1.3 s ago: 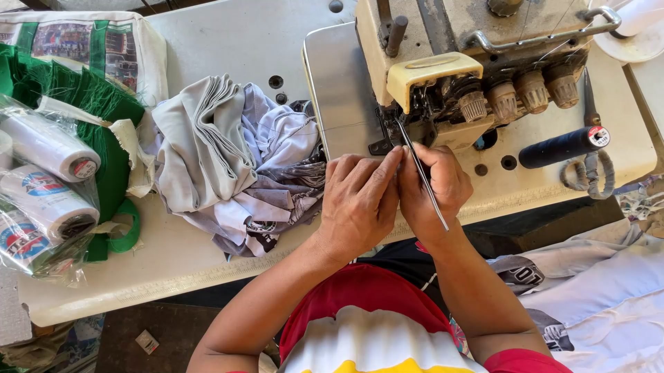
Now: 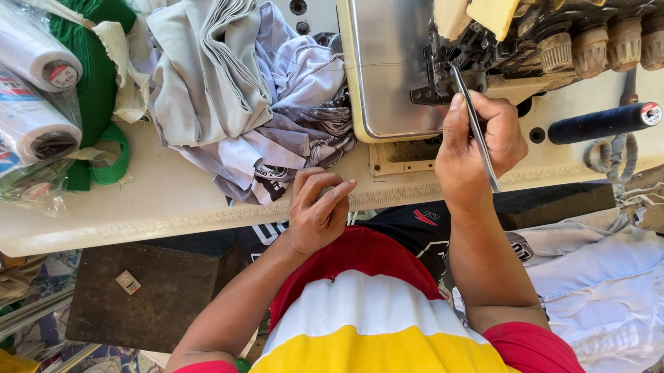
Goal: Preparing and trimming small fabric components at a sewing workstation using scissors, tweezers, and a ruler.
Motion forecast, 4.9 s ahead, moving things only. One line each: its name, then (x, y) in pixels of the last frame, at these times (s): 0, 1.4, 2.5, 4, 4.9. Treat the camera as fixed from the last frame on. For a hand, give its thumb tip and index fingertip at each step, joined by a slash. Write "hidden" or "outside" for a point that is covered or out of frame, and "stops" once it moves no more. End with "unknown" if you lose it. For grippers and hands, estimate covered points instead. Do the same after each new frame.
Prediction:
metal tweezers: (475, 126) (475, 128) (476, 125) (387, 66) (413, 61)
left hand: (342, 188)/(356, 182) (340, 186)/(353, 180) (339, 187)/(351, 181) (376, 78)/(382, 61) (385, 69)/(399, 71)
right hand: (467, 94)/(470, 101) (465, 95)/(470, 101) (467, 93)/(470, 100) (475, 147)/(483, 141) (476, 149)/(476, 151)

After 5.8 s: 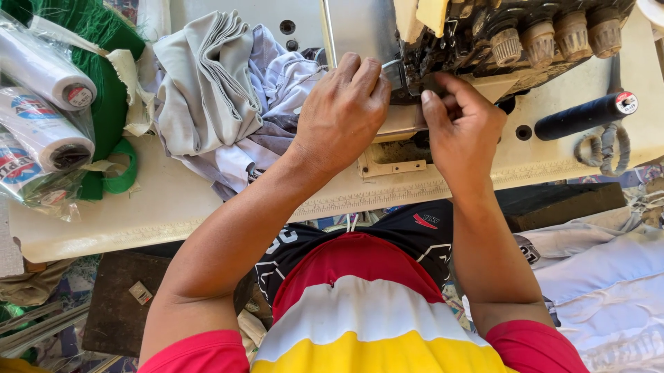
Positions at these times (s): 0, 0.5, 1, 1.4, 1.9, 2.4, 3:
metal tweezers: (382, 67) (382, 68) (367, 72) (304, 71) (230, 69) hidden hidden
left hand: (362, 82)/(369, 87) (363, 81)/(370, 85) (362, 97)/(362, 78) (271, 86)/(279, 71) (219, 88)/(223, 74) (199, 85)/(208, 79) (374, 137)/(385, 81)
right hand: (427, 93)/(428, 77) (441, 94)/(439, 103) (458, 107)/(443, 112) (429, 111)/(406, 84) (413, 116)/(415, 46) (415, 153)/(404, 122) (507, 205)/(501, 198)

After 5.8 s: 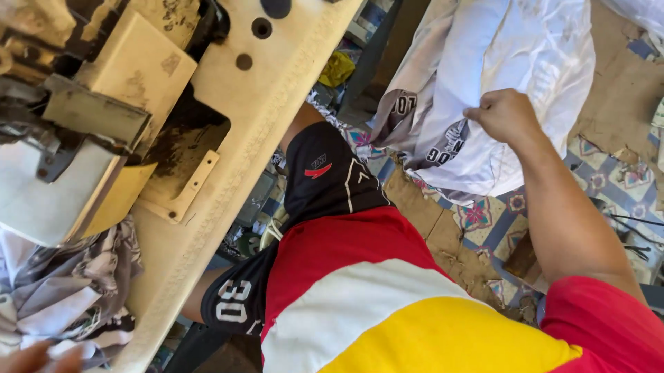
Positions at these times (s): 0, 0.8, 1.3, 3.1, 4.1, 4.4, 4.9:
scissors with cloth-wrapped handles: hidden hidden hidden (403, 237) (331, 263) (331, 283) hidden
white and grey printed jersey: (508, 88) (431, 136) (283, 242) (260, 257) (251, 272) (261, 267) (299, 222)
right hand: (468, 113)/(483, 120) (608, 55)/(575, 21) (316, 272)/(296, 263) (454, 242)/(414, 224) (383, 269)/(340, 237) (374, 265)/(338, 256) (379, 32)/(388, 7)

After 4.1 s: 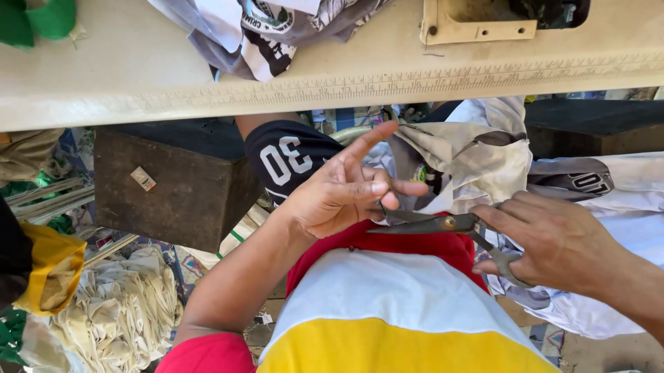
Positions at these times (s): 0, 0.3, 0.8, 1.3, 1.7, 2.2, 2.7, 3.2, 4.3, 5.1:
scissors with cloth-wrapped handles: (452, 223) (438, 236) hidden hidden hidden hidden hidden hidden hidden hidden
white and grey printed jersey: (456, 161) (455, 165) (464, 164) (455, 154) (425, 163) outside (253, 213) (244, 188) (210, 159) (203, 157)
left hand: (381, 189)/(397, 127) (395, 209)/(421, 147) (390, 202)/(387, 160) (382, 175)/(370, 159) (327, 159)/(324, 155) outside (142, 212)/(144, 227) (134, 179)/(135, 176) (79, 118)/(83, 121) (74, 125)/(75, 135)
right hand: (475, 273)/(477, 213) (476, 263)/(462, 224) outside (644, 179)/(658, 151) (426, 177)/(428, 171) outside/(547, 357) (350, 163)/(338, 127) (318, 134)/(318, 125) (275, 103)/(284, 105) (278, 106)/(280, 85)

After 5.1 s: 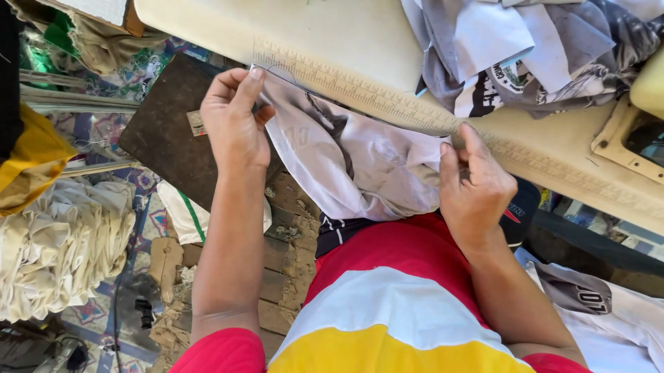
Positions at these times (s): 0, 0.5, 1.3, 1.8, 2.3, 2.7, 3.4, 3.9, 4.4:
white and grey printed jersey: (358, 155) (362, 159) (370, 175) (370, 171) (370, 166) (363, 152) (365, 128) (367, 140) (369, 144)
left hand: (257, 71)/(247, 79) (261, 84)/(259, 83) (279, 142)/(272, 130) (279, 142)/(273, 131) (268, 126)/(253, 103) (260, 79)/(256, 73) (258, 39)/(251, 37) (270, 62)/(253, 57) (269, 66)/(245, 63)
right hand: (449, 145)/(463, 130) (467, 154)/(469, 153) (467, 151)/(481, 154) (480, 154)/(484, 153) (472, 148)/(475, 148) (472, 139)/(477, 148) (472, 106)/(479, 116) (454, 128)/(462, 136) (448, 135)/(467, 148)

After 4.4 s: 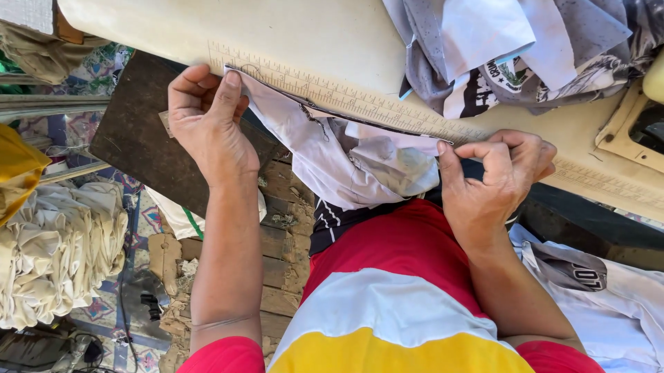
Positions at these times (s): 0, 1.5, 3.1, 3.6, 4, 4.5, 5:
white and grey printed jersey: (353, 153) (363, 180) (349, 187) stops
light grey fabric strip: hidden hidden (556, 29) (330, 127) (327, 112) (330, 113) (331, 117)
left hand: (232, 75)/(205, 73) (289, 218)/(284, 202) (377, 135)/(373, 99) (248, 106)/(235, 89) (246, 85)/(222, 74) (247, 82)/(228, 85) (234, 93)/(242, 78)
right hand: (438, 139)/(460, 153) (428, 226)/(431, 224) unknown

